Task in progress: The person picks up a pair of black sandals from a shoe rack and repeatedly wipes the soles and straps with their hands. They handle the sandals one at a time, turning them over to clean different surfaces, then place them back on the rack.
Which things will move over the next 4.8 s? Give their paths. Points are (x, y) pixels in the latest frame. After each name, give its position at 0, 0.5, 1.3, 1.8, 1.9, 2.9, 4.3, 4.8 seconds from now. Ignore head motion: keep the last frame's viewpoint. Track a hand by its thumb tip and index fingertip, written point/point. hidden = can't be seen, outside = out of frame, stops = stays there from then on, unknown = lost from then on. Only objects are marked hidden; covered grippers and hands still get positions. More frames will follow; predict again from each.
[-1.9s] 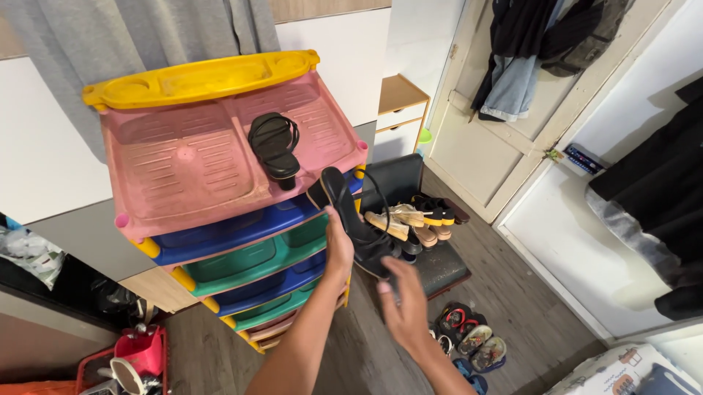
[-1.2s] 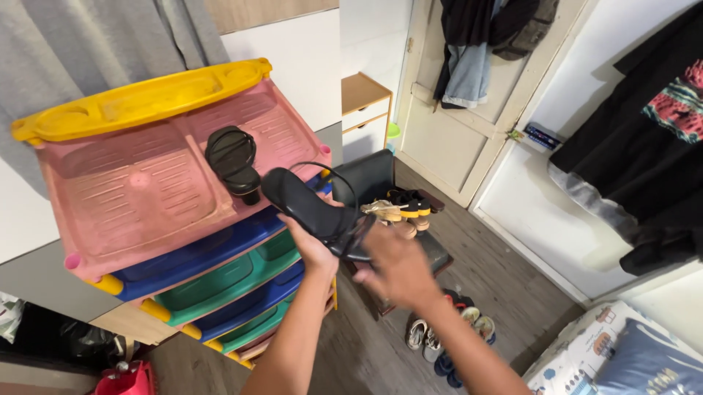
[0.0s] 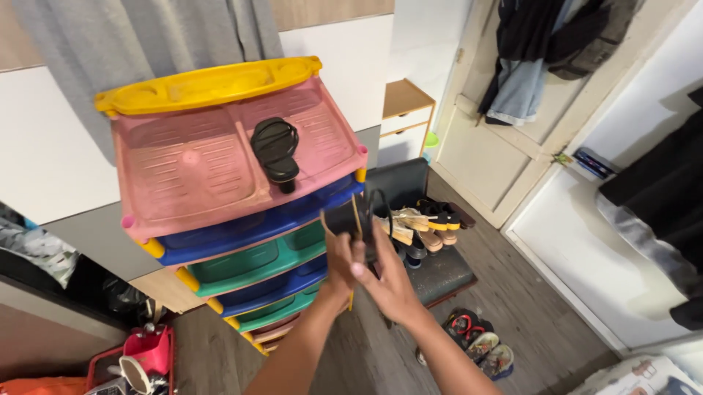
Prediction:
black strappy heeled sandal: (357, 225) (374, 227) (369, 215) (374, 219) (372, 221) (358, 281) hidden hidden
left hand: (352, 236)/(348, 221) (340, 245)/(340, 239) (357, 202)/(384, 212) (364, 201)/(395, 222) (363, 202)/(394, 222) (347, 273)/(346, 273) (154, 233)/(129, 208) (160, 236)/(137, 209)
right hand: (356, 265)/(369, 222) (376, 246)/(395, 237) (382, 318)/(375, 252) (409, 278)/(411, 259) (416, 274)/(419, 255) (379, 314)/(383, 287) (271, 264)/(274, 259) (285, 265)/(279, 266)

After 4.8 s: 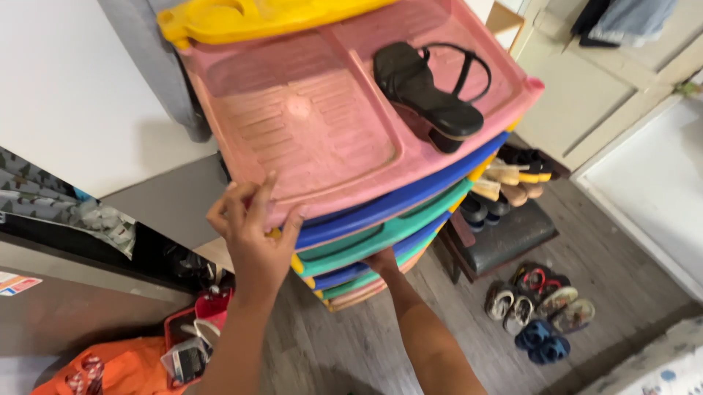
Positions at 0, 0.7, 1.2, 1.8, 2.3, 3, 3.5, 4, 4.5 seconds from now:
black strappy heeled sandal: (427, 95) (427, 95) (422, 79) (520, 166) (569, 145) (548, 147) (588, 147) (615, 183) (583, 191)
left hand: (301, 211)/(273, 176) (301, 203)/(273, 177) (303, 205)/(267, 176) (528, 150)/(560, 157) (570, 129)/(591, 151) (529, 120)/(569, 144) (570, 107)/(620, 146) (616, 121)/(628, 180) (572, 133)/(621, 196)
right hand: (376, 225)/(365, 226) (470, 191)/(486, 182) (429, 124)/(460, 91) (612, 268)/(641, 206) (659, 280)/(665, 214) (648, 265)/(639, 220) outside/(682, 186) (675, 213)/(684, 152) (686, 224)/(676, 195)

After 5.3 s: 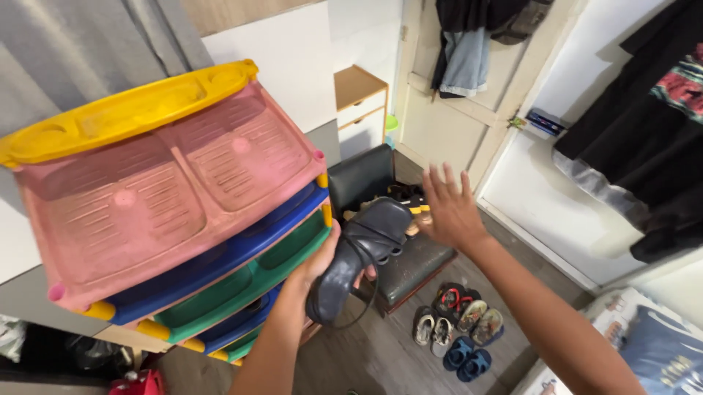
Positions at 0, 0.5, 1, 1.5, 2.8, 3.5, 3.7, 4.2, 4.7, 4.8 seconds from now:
black strappy heeled sandal: (356, 257) (359, 254) (359, 266) (384, 208) (354, 197) (350, 196) (344, 191) (351, 187) (354, 198) (355, 196)
left hand: (337, 218)/(370, 260) (335, 218)/(375, 257) (356, 220)/(379, 272) (318, 224)/(364, 221) (333, 167)/(366, 174) (339, 176)/(362, 176) (327, 168)/(352, 169) (340, 167)/(355, 170) (348, 171)/(350, 174) (353, 180)/(349, 180)
right hand: (414, 222)/(402, 189) (415, 240)/(396, 197) (406, 261)/(373, 224) (417, 244)/(420, 201) (395, 268)/(413, 245) (366, 271)/(385, 210) (392, 260)/(413, 226) (382, 249)/(401, 209) (410, 270)/(412, 239) (396, 252)/(407, 230)

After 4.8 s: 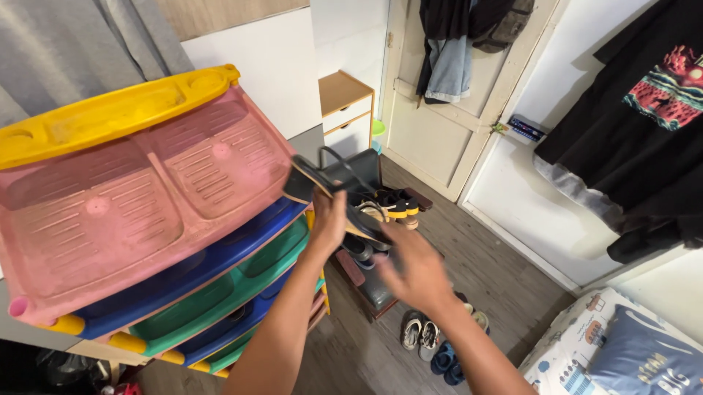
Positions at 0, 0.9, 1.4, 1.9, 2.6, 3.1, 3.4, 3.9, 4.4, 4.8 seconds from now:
black strappy heeled sandal: (341, 202) (343, 218) (332, 214) (336, 214) (332, 211) (364, 281) (351, 263) (345, 261) (343, 220) (332, 209)
left hand: (339, 186)/(335, 186) (338, 199)/(348, 198) (320, 189)/(338, 191) (322, 196)/(351, 196) (336, 211)/(346, 204) (359, 232)/(372, 218) (334, 222)/(357, 218) (346, 222)/(359, 222) (339, 187)/(351, 190) (327, 178)/(335, 181)
right hand: (381, 257)/(392, 234) (363, 296)/(374, 240) (369, 317)/(372, 255) (348, 321)/(350, 254) (336, 241)/(364, 189) (347, 255)/(347, 198) (353, 270)/(340, 226) (354, 254)/(348, 201) (348, 291)/(356, 232) (376, 302)/(377, 247)

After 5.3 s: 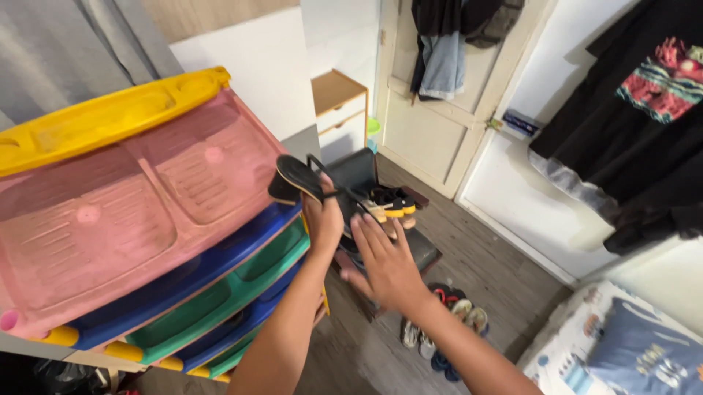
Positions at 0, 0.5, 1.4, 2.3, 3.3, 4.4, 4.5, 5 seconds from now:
black strappy heeled sandal: (335, 202) (330, 217) (315, 207) (341, 243) (350, 239) (350, 241) (353, 238) (349, 243)
left hand: (328, 176)/(324, 178) (322, 192)/(331, 193) (296, 196)/(310, 186) (342, 268)/(332, 234) (323, 234)/(344, 224) (304, 211)/(364, 226) (302, 211)/(363, 224) (310, 215)/(357, 227)
right hand: (343, 269)/(358, 220) (355, 272)/(354, 213) (359, 247)/(374, 182) (382, 247)/(347, 198) (369, 264)/(338, 224) (390, 245)/(369, 214) (382, 262)/(364, 220) (404, 233)/(382, 215)

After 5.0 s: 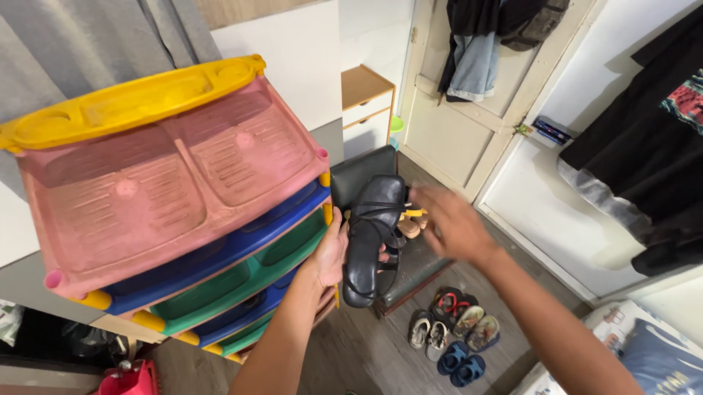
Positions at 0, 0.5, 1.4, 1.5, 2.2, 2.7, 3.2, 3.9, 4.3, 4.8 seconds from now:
black strappy heeled sandal: (370, 238) (377, 250) (366, 197) (374, 194) (395, 195) (389, 196) (387, 195) (394, 222) (387, 215) (398, 252)
left hand: (334, 207)/(378, 223) (347, 210)/(385, 241) (345, 199)/(369, 198) (349, 198)/(366, 196) (371, 196)/(396, 191) (360, 193)/(389, 186) (355, 181)/(396, 189) (363, 180)/(396, 200) (349, 179)/(388, 196) (387, 199)/(414, 234)
right hand: (426, 232)/(406, 213) (436, 208)/(415, 170) (365, 267)/(384, 215) (366, 249)/(381, 202) (385, 273)/(396, 205) (384, 265)/(395, 208) (450, 236)/(435, 207) (404, 243)/(384, 210) (427, 247)/(403, 224) (452, 240)/(403, 213)

